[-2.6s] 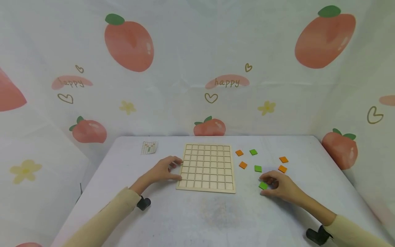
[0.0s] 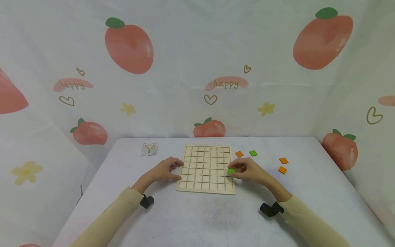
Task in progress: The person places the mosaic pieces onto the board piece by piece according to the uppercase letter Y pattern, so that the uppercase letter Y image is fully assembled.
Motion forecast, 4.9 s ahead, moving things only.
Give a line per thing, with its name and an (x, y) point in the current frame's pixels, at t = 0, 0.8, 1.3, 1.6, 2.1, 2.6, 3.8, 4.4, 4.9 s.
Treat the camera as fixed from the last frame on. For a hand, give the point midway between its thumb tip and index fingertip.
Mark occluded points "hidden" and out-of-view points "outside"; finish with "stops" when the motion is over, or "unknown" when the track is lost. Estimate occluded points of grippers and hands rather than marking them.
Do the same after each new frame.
green square mosaic tile: (231, 171) (216, 173) (210, 174) (207, 177) stops
right hand: (229, 174) (214, 176) (206, 177) (203, 179) (202, 181) (201, 180) (224, 175) (249, 171) (259, 169)

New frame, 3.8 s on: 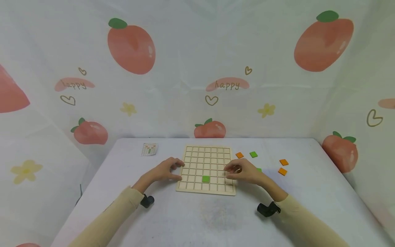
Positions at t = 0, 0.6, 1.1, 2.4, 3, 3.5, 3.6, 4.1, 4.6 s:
green square mosaic tile: (259, 170) (259, 170) (259, 170) (258, 170) (248, 167) (238, 164) (236, 164) (225, 167) (215, 168)
right hand: (224, 175) (249, 172) (259, 170) (255, 173) (246, 169) (236, 167) (234, 167) (224, 169) (213, 171)

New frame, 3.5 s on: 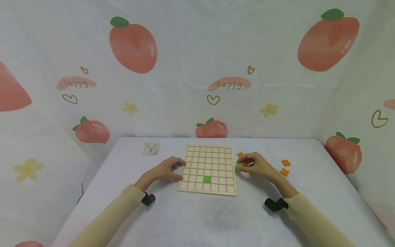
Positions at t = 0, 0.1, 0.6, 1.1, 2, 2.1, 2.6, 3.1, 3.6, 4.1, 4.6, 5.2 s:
green square mosaic tile: (239, 165) (238, 165) (227, 167) (217, 168) (208, 171) stops
right hand: (237, 167) (236, 167) (225, 169) (214, 171) (204, 173) (204, 173) (203, 173) (204, 174) (209, 170) (223, 169) (239, 170) (259, 160)

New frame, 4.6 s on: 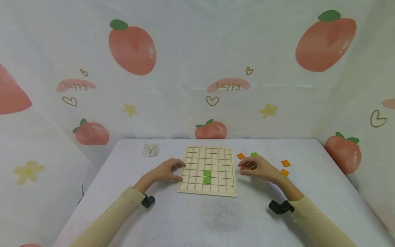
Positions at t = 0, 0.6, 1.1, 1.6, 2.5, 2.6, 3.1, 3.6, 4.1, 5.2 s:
green square mosaic tile: (254, 154) (254, 154) (254, 154) (254, 154) (255, 155) (255, 155) (254, 152) (247, 155) (237, 159) (212, 164)
right hand: (239, 171) (258, 161) (258, 154) (254, 156) (254, 157) (254, 157) (253, 154) (247, 157) (235, 162) (209, 166)

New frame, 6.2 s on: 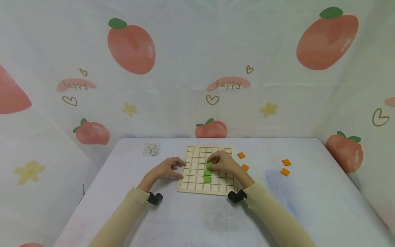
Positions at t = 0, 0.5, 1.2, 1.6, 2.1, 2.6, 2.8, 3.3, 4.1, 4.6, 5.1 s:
right hand: (205, 166) (204, 167) (205, 167) (211, 163) (228, 162) (244, 166) (247, 168) (245, 169) (242, 170) (243, 169) (240, 166)

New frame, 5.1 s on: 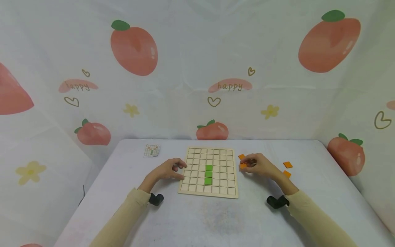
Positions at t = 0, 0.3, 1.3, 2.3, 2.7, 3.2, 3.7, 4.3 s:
orange square mosaic tile: (243, 166) (239, 164) (216, 158) (198, 154) stops
right hand: (241, 168) (237, 166) (213, 160) (194, 156) (194, 156) (193, 157) (197, 155) (216, 152)

